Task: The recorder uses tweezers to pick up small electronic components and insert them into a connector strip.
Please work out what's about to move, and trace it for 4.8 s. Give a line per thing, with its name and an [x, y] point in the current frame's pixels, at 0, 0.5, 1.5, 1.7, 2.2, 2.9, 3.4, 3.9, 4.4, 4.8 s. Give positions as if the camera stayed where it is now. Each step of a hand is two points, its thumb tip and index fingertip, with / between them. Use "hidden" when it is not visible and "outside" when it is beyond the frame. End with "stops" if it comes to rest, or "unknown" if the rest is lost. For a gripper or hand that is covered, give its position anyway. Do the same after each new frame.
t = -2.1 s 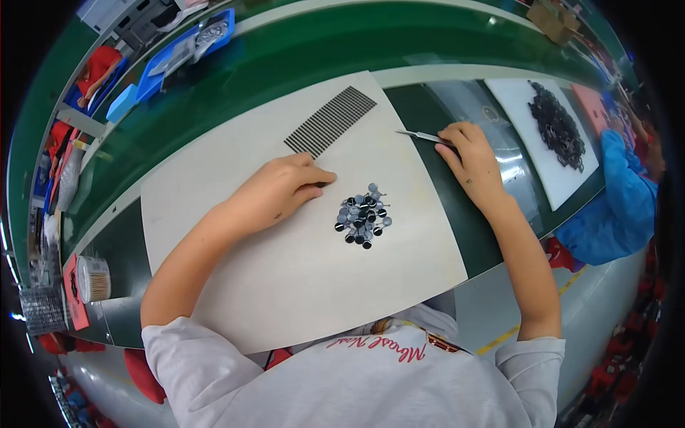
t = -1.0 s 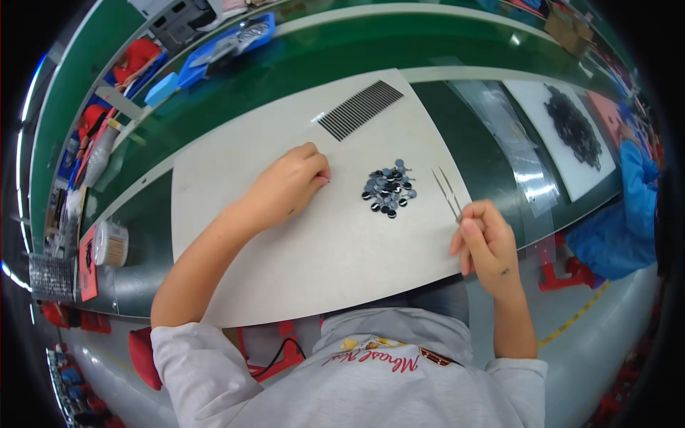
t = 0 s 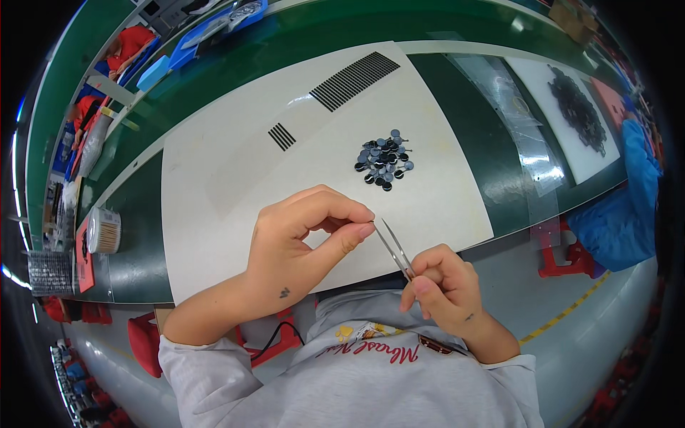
metal tweezers: [399, 254] [398, 254] [409, 288] [406, 275] [394, 274] [402, 299] [417, 291] [413, 284] [411, 287] [407, 278]
black disc component with lead: [370, 221] [368, 234] [363, 266] [357, 256] [349, 255] [362, 279] [378, 258] [387, 254] [378, 260] [353, 201]
left hand: [357, 234]/[362, 220] [359, 228]/[364, 219] [363, 282]/[357, 273] [355, 266]/[355, 261] [348, 265]/[343, 262] [361, 291]/[359, 283] [369, 300]/[366, 256] [368, 291]/[366, 279] [362, 274]/[363, 262] [364, 269]/[358, 263]
right hand: [416, 280]/[416, 275] [414, 279]/[414, 273] [413, 298]/[415, 286] [413, 298]/[429, 276] [403, 296]/[419, 282] [418, 306]/[411, 305] [420, 305]/[436, 286] [418, 292]/[437, 279] [421, 302]/[432, 287] [413, 293]/[425, 277]

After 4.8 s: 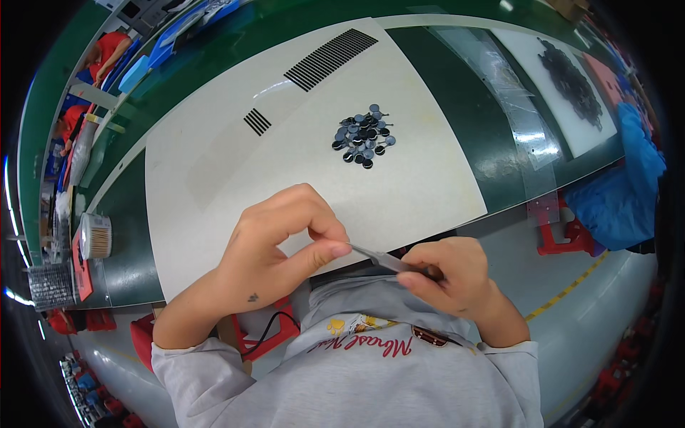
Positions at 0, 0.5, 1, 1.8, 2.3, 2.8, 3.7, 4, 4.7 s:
metal tweezers: [394, 263] [422, 231] [437, 236] [428, 232] [409, 246] [389, 273] [394, 272] [394, 274] [389, 280]
black disc component with lead: [327, 182] [307, 135] stops
black disc component with lead: hidden hidden [347, 122] [313, 189] [340, 215] [336, 254] [351, 248] [350, 252] [349, 261]
left hand: [342, 256]/[335, 249] [305, 154]/[306, 146] [338, 122]/[341, 118] [305, 199]/[295, 204] [334, 221]/[323, 221] [328, 256]/[334, 248] [338, 259]/[344, 241] [340, 259]/[344, 251] [337, 274]/[346, 264]
right hand: [401, 278]/[414, 261] [432, 247]/[443, 241] [442, 253]/[455, 245] [438, 248]/[442, 241] [421, 264]/[428, 256] [396, 290]/[405, 277] [399, 289]/[408, 279] [403, 289]/[407, 279] [399, 289]/[409, 270]

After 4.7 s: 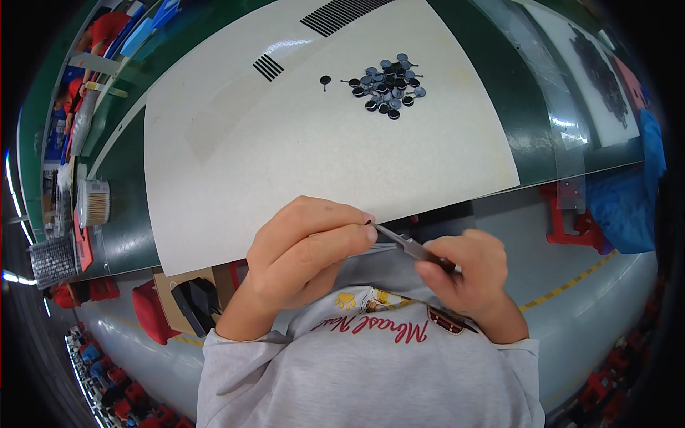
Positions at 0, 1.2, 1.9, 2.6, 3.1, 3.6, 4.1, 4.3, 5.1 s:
metal tweezers: [413, 248] [414, 250] [415, 260] [408, 241] [416, 248] [418, 249] [424, 249] [412, 245] [453, 230]
black disc component with lead: [369, 223] [371, 238] [370, 230] [370, 223] [365, 227] [371, 237] [383, 221] [365, 188] [304, 86]
left hand: [355, 237]/[369, 224] [376, 246]/[372, 237] [370, 241]/[369, 236] [368, 230]/[365, 223] [373, 245]/[373, 217] [381, 255]/[379, 230] [384, 234]/[381, 218] [370, 223]/[372, 221] [296, 77]/[296, 74]
right hand: [424, 259]/[435, 239] [419, 262]/[437, 245] [429, 283]/[426, 268] [417, 252]/[432, 235] [422, 265]/[436, 249] [422, 258]/[445, 244] [424, 261]/[440, 249] [419, 262]/[431, 250] [453, 242]/[463, 234]

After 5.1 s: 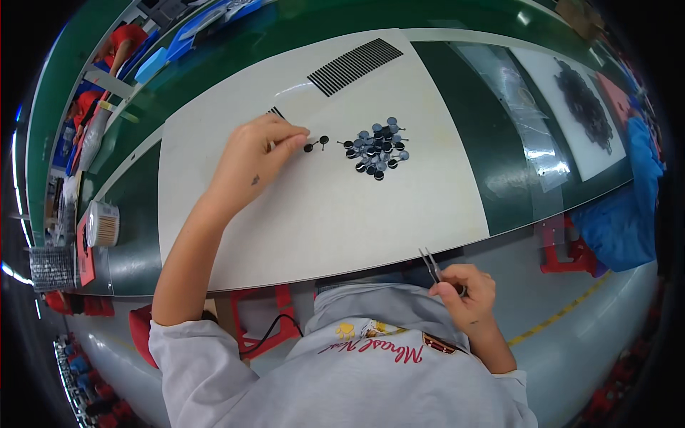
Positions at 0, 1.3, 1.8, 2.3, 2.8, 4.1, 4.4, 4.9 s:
metal tweezers: [435, 274] [414, 273] [411, 278] [408, 279] [416, 281] [403, 298] stops
black disc component with lead: hidden [321, 216] [308, 227] [337, 226] [359, 292] [374, 280] [379, 276] [371, 277]
left hand: [301, 139]/[301, 135] [311, 208]/[309, 193] [304, 235]/[304, 225] [327, 232]/[330, 227] [348, 293]/[349, 282] [365, 278]/[370, 274] [372, 281]/[374, 275] [359, 288]/[366, 276]
right hand: [435, 284]/[444, 277] [417, 286]/[425, 278] [416, 292]/[423, 281] [415, 296]/[421, 286] [423, 297]/[426, 287] [407, 311]/[417, 297] [407, 309]/[418, 296] [401, 309]/[413, 299]

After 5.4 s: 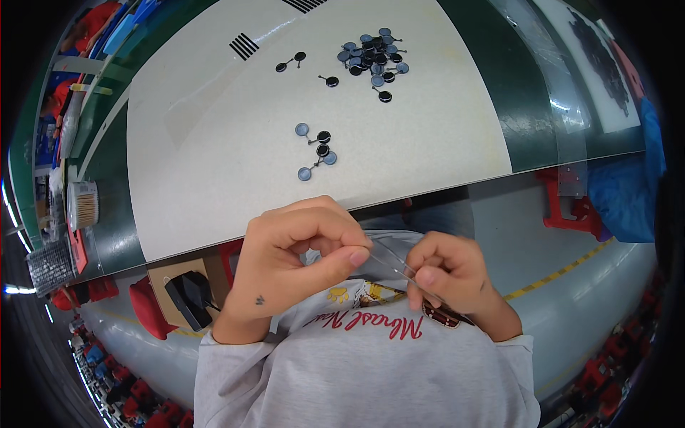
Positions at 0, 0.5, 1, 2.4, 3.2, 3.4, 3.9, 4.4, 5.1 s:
metal tweezers: [408, 273] [410, 268] [414, 254] [438, 277] [449, 242] [454, 238] [447, 240] [443, 238] [438, 233]
black disc component with lead: [323, 137] [323, 137] [323, 137] [323, 137] [323, 137] [323, 137] [323, 137] [313, 143] [388, 206]
left hand: [354, 247]/[357, 243] [358, 246]/[362, 241] [351, 241]/[351, 241] [368, 254]/[367, 249] [269, 59]/[261, 58] [272, 93]/[268, 83] [293, 147]/[297, 140] [289, 150]/[310, 140] [380, 200]/[384, 179]
right hand: [412, 295]/[411, 271] [413, 285]/[411, 268] [413, 258]/[422, 246] [443, 270]/[432, 277] [460, 229]/[444, 237] [464, 227]/[447, 234] [458, 232]/[444, 238] unknown

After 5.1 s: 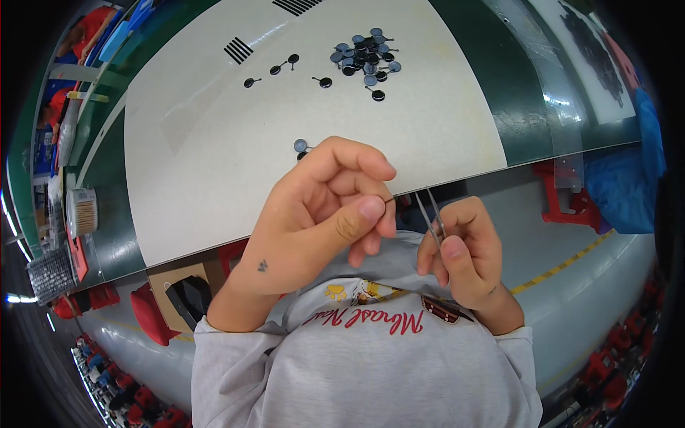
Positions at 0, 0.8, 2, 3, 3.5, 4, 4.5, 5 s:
metal tweezers: [436, 228] [420, 248] [422, 249] [408, 259] [434, 255] [433, 263] [431, 256] [466, 248]
black disc component with lead: [385, 201] [382, 224] [389, 235] [395, 241] [398, 243] [402, 236] [387, 241] hidden
left hand: [377, 194]/[380, 174] [381, 211]/[363, 194] [380, 245]/[377, 232] [374, 237]/[368, 230] [401, 247]/[397, 236] [403, 250]/[401, 236] [404, 254]/[404, 237] [281, 91]/[280, 85]
right hand: [450, 241]/[439, 233] [428, 262]/[431, 245] [416, 259]/[437, 235] [420, 263]/[415, 264] [433, 267]/[453, 243] [441, 276]/[442, 263] [426, 267]/[447, 240] [444, 262]/[467, 245]

